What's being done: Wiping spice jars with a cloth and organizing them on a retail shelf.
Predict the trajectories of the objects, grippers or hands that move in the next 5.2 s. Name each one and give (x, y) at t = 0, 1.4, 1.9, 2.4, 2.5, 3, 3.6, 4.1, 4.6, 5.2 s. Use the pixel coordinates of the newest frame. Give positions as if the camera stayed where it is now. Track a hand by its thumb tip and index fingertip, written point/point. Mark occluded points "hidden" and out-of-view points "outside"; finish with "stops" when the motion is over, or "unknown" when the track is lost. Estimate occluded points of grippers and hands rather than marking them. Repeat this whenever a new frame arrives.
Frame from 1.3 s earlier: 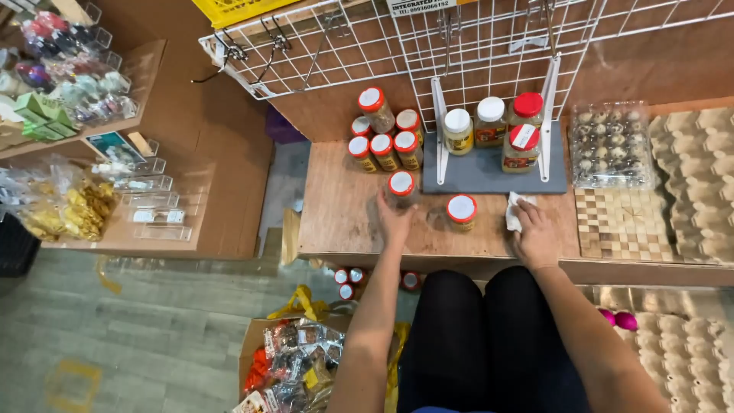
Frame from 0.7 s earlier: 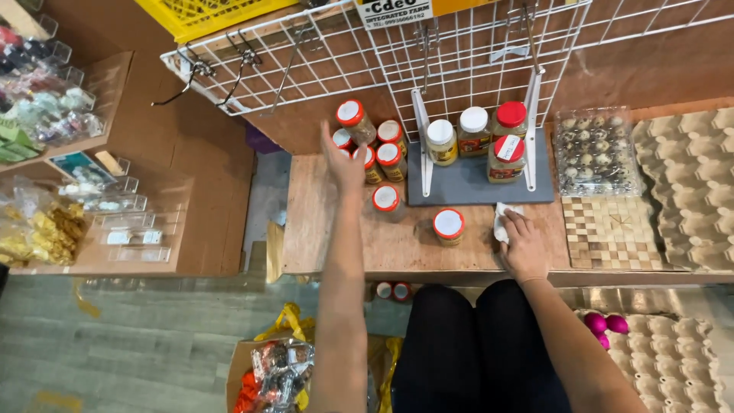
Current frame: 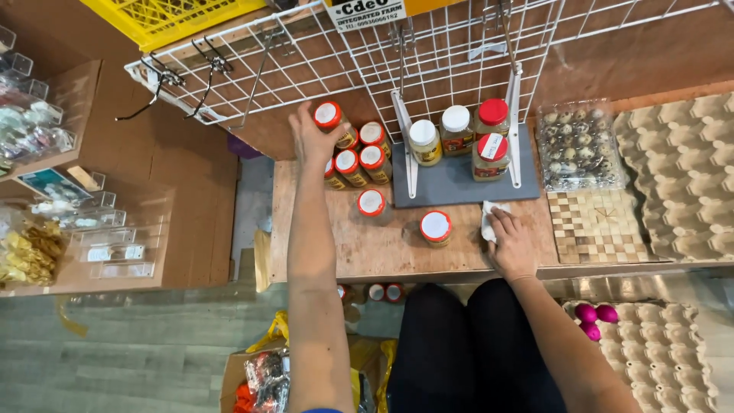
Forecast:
red-lidded spice jar with yellow label: (335, 125) (354, 195) (364, 190) (369, 191) (370, 191) (379, 190) stops
red-lidded jar of gray spice: (374, 206) (374, 206) (374, 206) (374, 206) (374, 206) (374, 206) (371, 220) (348, 201) (335, 144) (365, 129)
left hand: (351, 127)/(312, 101) (357, 206)/(335, 183) (362, 205)/(350, 184) (367, 206)/(354, 186) (368, 209)/(355, 189) (371, 210)/(358, 189) (395, 224)/(363, 209) (374, 204)/(341, 193) (358, 151)/(319, 136) (376, 137)/(324, 123)

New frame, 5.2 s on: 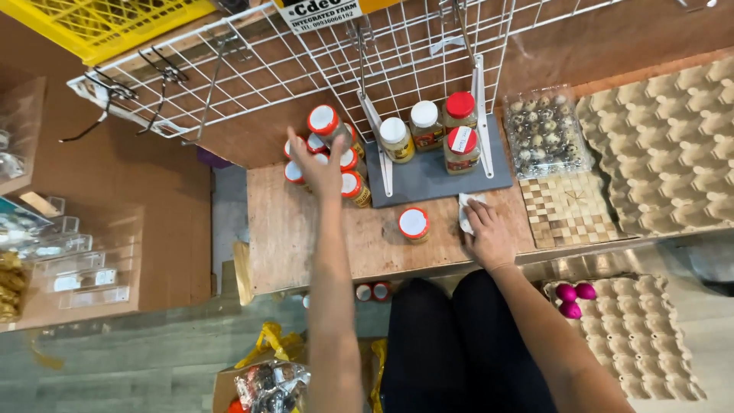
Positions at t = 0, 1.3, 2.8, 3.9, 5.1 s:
white wiping cloth: (467, 211) (437, 262) (444, 264) (466, 263) (454, 281)
red-lidded jar of brown spice: (414, 226) hidden (435, 248) stops
left hand: (342, 136)/(288, 126) (438, 260)/(415, 237) (445, 261)/(422, 236) stops
right hand: (465, 228)/(462, 208) (447, 287)/(424, 257) (454, 288)/(437, 258) (455, 266)/(452, 266) (473, 295)/(438, 285)

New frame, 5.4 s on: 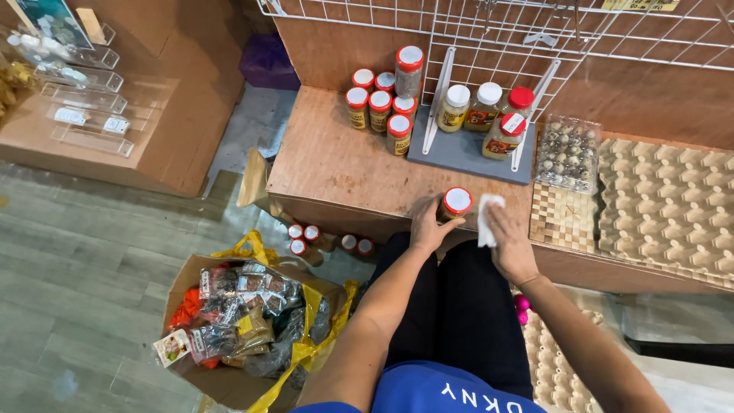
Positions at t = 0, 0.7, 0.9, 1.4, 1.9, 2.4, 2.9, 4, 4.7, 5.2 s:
white wiping cloth: (487, 218) (459, 198) (491, 197) (482, 206) (480, 207) (488, 209) (453, 198) (455, 188) (460, 198) (481, 207)
red-lidded jar of brown spice: (453, 205) (447, 206) (453, 203) (454, 204) (456, 208) (456, 209) stops
left hand: (464, 220)/(444, 191) (458, 220)/(444, 192) (458, 219)/(444, 192) (461, 218)/(444, 190) (462, 210)/(451, 190) (466, 222)/(449, 190) (470, 235)/(441, 183) stops
right hand: (493, 239)/(484, 211) (468, 215)/(456, 187) (485, 194)/(476, 205) (468, 188)/(466, 199) (473, 195)/(469, 202) (477, 200)/(476, 201) (447, 205)/(450, 204) (447, 193)/(450, 203) (450, 202)/(458, 215) (473, 199)/(473, 211)

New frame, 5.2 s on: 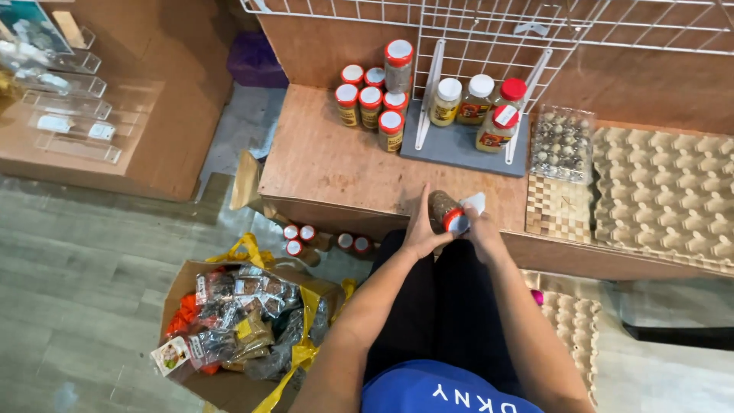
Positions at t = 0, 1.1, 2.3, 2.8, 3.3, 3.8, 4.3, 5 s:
white wiping cloth: (474, 204) (451, 189) (447, 200) (426, 193) (415, 168) (411, 169) (414, 173) (451, 154)
red-lidded jar of brown spice: (448, 213) (437, 214) (416, 203) (416, 198) (414, 187) (409, 189) (412, 191) (417, 186)
left hand: (460, 234)/(428, 180) (440, 210)/(428, 194) (412, 198)/(406, 192) (414, 189)/(405, 188) (403, 191)/(401, 187) (424, 204)/(402, 189) (428, 211)/(400, 190) (433, 210)/(396, 194)
right hand: (465, 198)/(466, 209) (439, 186)/(441, 195) (439, 181)/(433, 194) (425, 200)/(418, 177) (408, 175)/(409, 168) (405, 171)/(404, 167) (409, 174)/(411, 167) (443, 147)/(432, 146)

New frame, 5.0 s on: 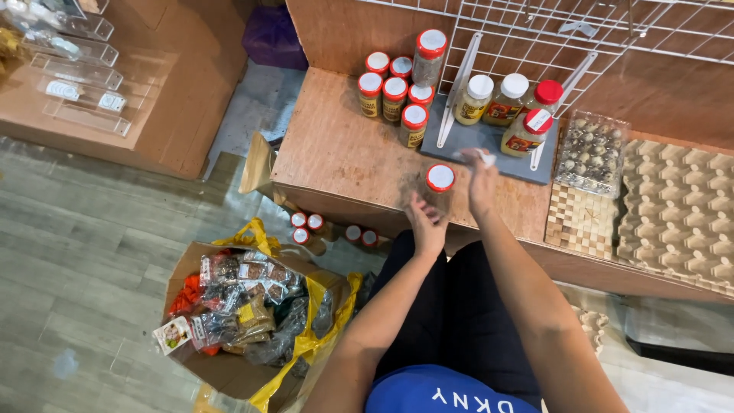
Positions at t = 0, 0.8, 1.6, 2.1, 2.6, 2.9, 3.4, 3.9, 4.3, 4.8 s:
white wiping cloth: (479, 157) (473, 190) (479, 190) (479, 189) (479, 192) (483, 193) (483, 193) (482, 191) (476, 186) (482, 192)
red-lidded jar of brown spice: (438, 187) (406, 133) (396, 61) (398, 62) stops
left hand: (453, 214)/(415, 193) (433, 144)/(393, 129) (423, 73)/(377, 58) (410, 86)/(385, 54) (317, 131)/(300, 128) (312, 234)/(317, 239) (356, 257)/(332, 240) (356, 240)/(349, 225) (362, 236)/(356, 226) (366, 237)/(344, 232)
right hand: (472, 149)/(460, 146) (461, 204)/(475, 178) (464, 204)/(478, 180) (464, 205)/(478, 179) (468, 206)/(480, 183) (470, 211)/(481, 188) (474, 212)/(480, 184) (475, 205)/(477, 179) (467, 192)/(474, 177) (475, 201)/(477, 181)

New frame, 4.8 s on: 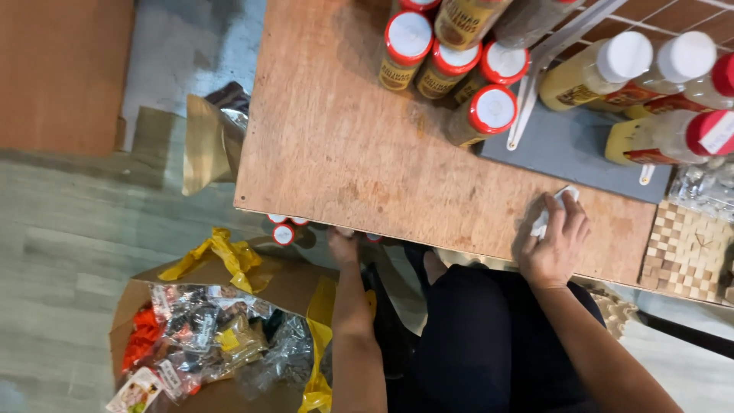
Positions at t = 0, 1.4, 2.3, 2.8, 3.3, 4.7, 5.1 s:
white wiping cloth: (552, 213) (571, 261) (559, 276) (596, 227) (607, 291) (599, 297) (595, 274)
red-lidded jar of dark spice: (345, 231) (532, 231) (531, 231) (536, 237) (529, 234) (531, 230) (564, 256)
left hand: (362, 225)/(333, 218) (538, 239)/(533, 211) (519, 235)/(518, 205) (543, 253)/(525, 208) (541, 252)/(502, 202) (525, 250)/(494, 198) (562, 257)/(590, 213)
right hand: (538, 224)/(547, 196) (564, 282)/(559, 247) (553, 300)/(555, 265) (588, 236)/(573, 216) (611, 285)/(597, 258) (588, 319)/(570, 298) (608, 258)/(592, 249)

